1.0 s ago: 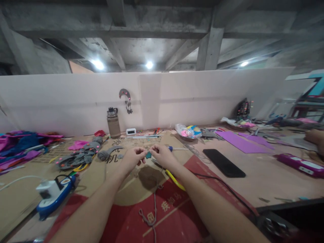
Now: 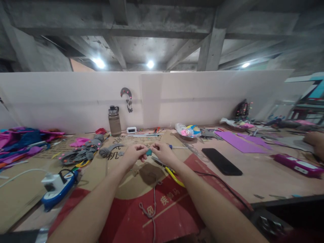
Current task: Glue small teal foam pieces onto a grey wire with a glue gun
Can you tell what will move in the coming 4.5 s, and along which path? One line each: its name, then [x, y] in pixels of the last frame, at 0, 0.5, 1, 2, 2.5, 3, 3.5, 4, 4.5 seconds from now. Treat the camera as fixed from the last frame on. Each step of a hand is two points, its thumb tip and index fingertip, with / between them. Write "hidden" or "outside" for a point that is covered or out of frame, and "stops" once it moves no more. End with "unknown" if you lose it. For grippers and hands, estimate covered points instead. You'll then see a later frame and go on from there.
left hand: [149, 149]/[149, 152] [148, 148]/[148, 151] [139, 146]/[140, 145] [141, 141]/[140, 151] [150, 150]/[151, 151] [149, 150]/[148, 151] [149, 150]/[149, 150] [150, 149]/[150, 151] [146, 148]/[147, 149]

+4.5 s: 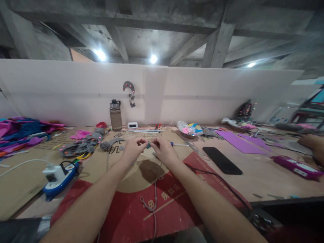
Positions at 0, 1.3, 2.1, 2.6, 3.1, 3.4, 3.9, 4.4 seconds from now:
small teal foam piece: [148, 144] [138, 134] [137, 134] [144, 140] [137, 135] stops
grey wire cord: [155, 196] [145, 192] stops
blue hot glue gun: [172, 144] [166, 135] [155, 132] [159, 130] [157, 130] [154, 133] stops
left hand: [148, 143]/[148, 145] [137, 133]/[137, 132] [137, 133]/[136, 133] [144, 138]/[142, 140] [137, 133]/[136, 135] stops
right hand: [152, 143]/[152, 145] [165, 142]/[164, 141] [156, 140]/[155, 136] [158, 137]/[158, 132] [158, 139]/[155, 135] [155, 141]/[153, 136] stops

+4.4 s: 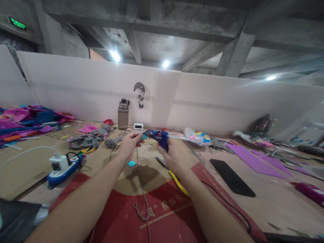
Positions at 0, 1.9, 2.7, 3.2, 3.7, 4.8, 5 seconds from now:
small teal foam piece: [144, 136] [142, 134] [153, 143] [155, 142] [156, 143] [154, 147] [155, 146]
grey wire cord: [145, 198] [145, 198] [145, 198] [154, 198] [154, 200] [154, 195] [155, 193]
blue hot glue gun: [160, 136] [166, 133] [175, 151] stops
left hand: [144, 134]/[143, 135] [142, 133]/[140, 134] [150, 142]/[152, 142] [155, 141]/[154, 142] [155, 142]/[155, 144] stops
right hand: [160, 146]/[159, 139] [164, 142]/[164, 138] [153, 144]/[157, 144] [157, 144]/[157, 144] [159, 143]/[156, 146] [157, 144]/[155, 144] [158, 144]/[156, 147]

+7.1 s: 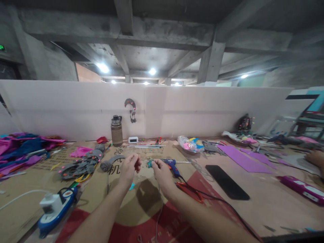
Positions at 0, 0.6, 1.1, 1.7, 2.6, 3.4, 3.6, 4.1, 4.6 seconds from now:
small teal foam piece: [150, 164] [150, 166] [152, 164] [151, 168] [148, 165] [148, 165] [144, 162] [142, 159] [141, 160]
grey wire cord: [160, 213] [160, 212] [160, 215] [160, 217] [157, 220] [158, 221] [158, 218] [156, 217] [156, 216]
scissors with yellow and red handles: [188, 192] [188, 192] [188, 192] [188, 192] [188, 192] [188, 192] [188, 192] [188, 192] [175, 179]
left hand: [138, 154]/[140, 160] [142, 163]/[145, 160] [150, 165]/[151, 163] [151, 165]/[152, 166] [150, 162]/[148, 165] [148, 161]/[148, 164] [145, 159]/[144, 162] [142, 156]/[142, 158] [141, 157]/[141, 161]
right hand: [152, 161]/[153, 166] [152, 163]/[152, 168] [154, 162]/[154, 166] [153, 165]/[152, 169] [153, 164]/[152, 162] [156, 161]/[154, 161] [163, 157]/[161, 157] [186, 196]/[181, 188] [179, 184]/[171, 166]

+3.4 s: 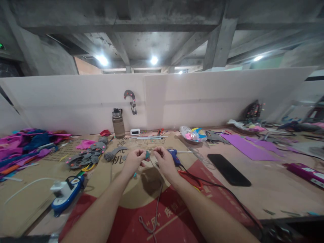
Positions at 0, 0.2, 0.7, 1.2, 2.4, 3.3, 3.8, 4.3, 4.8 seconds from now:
small teal foam piece: [147, 155] [144, 153] [142, 149] [140, 151] [142, 152] [142, 153] [142, 153] [140, 150] [138, 145]
scissors with yellow and red handles: [188, 180] [188, 180] [188, 180] [173, 167] [165, 163] [165, 162] [165, 162] [166, 159] [166, 165]
left hand: [148, 152]/[148, 154] [144, 150]/[144, 152] [141, 147]/[142, 149] [141, 148]/[141, 151] [142, 149]/[143, 153] [143, 149]/[143, 154] [142, 150]/[143, 154] [141, 146]/[141, 150] [136, 147]/[136, 145]
right hand: [155, 151]/[154, 151] [162, 147]/[161, 148] [185, 183]/[181, 175] [178, 172]/[170, 155] [169, 166]/[165, 158] [170, 165]/[166, 157] [170, 166]/[165, 158] [170, 166]/[166, 156] [170, 169]/[166, 160]

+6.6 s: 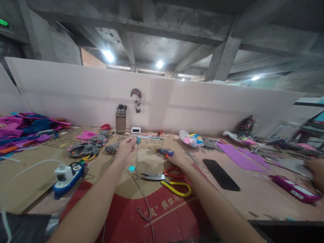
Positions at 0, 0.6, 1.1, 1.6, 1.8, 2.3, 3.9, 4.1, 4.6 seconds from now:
small teal foam piece: [138, 140] [141, 144] [145, 146] stops
grey wire cord: [144, 196] [142, 196] [144, 198] [144, 198] [144, 198] [144, 198] [145, 199] [144, 198] [150, 200]
blue hot glue gun: [166, 153] [161, 145] [160, 146] [160, 148] [160, 148] [160, 148] [166, 152] [168, 152] [171, 155]
left hand: [138, 139]/[137, 140] [140, 141]/[139, 144] [144, 143]/[143, 146] [145, 144]/[143, 146] [145, 144]/[143, 146] [144, 144]/[143, 146] [144, 143]/[143, 145] stops
right hand: [169, 157]/[170, 159] [161, 154]/[159, 150] [160, 156]/[158, 152] [159, 156]/[158, 153] [160, 156]/[158, 152] [160, 157]/[158, 153] [168, 154]/[170, 155] [160, 151]/[161, 150] [148, 146]/[149, 146]

